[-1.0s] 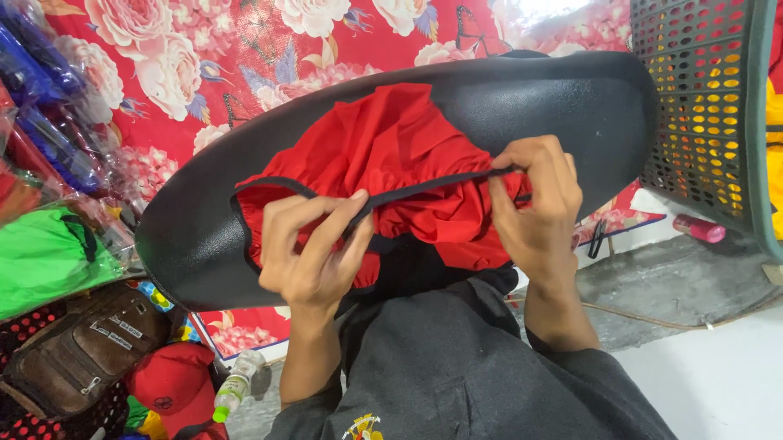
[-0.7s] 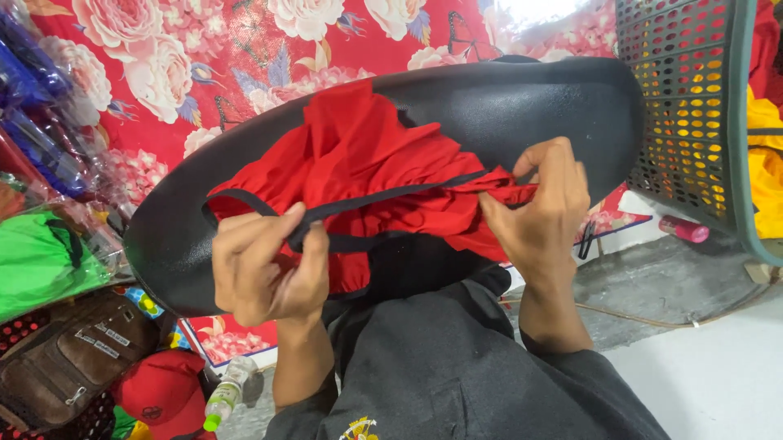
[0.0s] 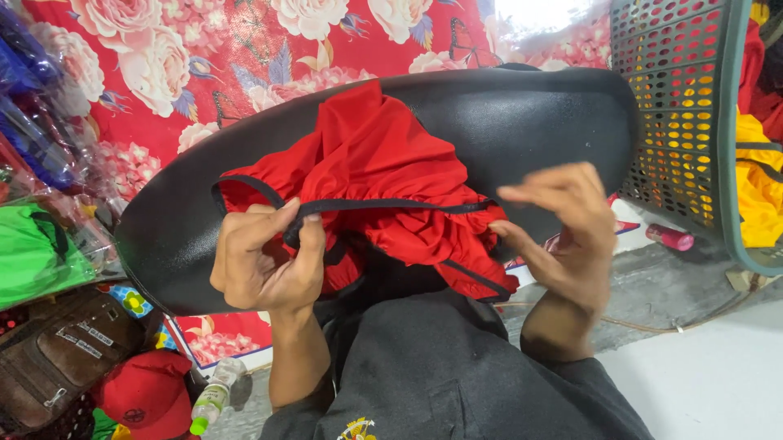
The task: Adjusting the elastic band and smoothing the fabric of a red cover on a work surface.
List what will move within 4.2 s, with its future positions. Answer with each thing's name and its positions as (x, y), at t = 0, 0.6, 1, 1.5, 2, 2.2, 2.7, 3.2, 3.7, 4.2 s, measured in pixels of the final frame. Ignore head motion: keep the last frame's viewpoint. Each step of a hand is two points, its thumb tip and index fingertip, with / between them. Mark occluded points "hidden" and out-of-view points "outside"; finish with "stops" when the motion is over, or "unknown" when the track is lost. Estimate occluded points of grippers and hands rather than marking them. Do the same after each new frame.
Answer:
red fabric cover with black elastic trim: (365, 189) (373, 186) (377, 183) (375, 181) (379, 183) (380, 184) (374, 183) (376, 182) (373, 179) (380, 181)
left hand: (306, 203)/(287, 209) (314, 190)/(306, 191) (338, 214)/(332, 213) (340, 202)/(342, 206) (331, 225)/(336, 237) (316, 226)/(317, 237) (348, 207)/(349, 206) (311, 184)/(319, 212) (339, 205)/(350, 212) (378, 239)/(349, 227)
right hand: (490, 227)/(501, 201) (541, 205)/(549, 204) (554, 174)/(539, 186) (484, 190)/(471, 195) (535, 182)/(518, 193) (545, 188)/(529, 196) (459, 191)/(455, 188) (490, 158)/(485, 189) (470, 185)/(458, 187) (501, 189)/(482, 213)

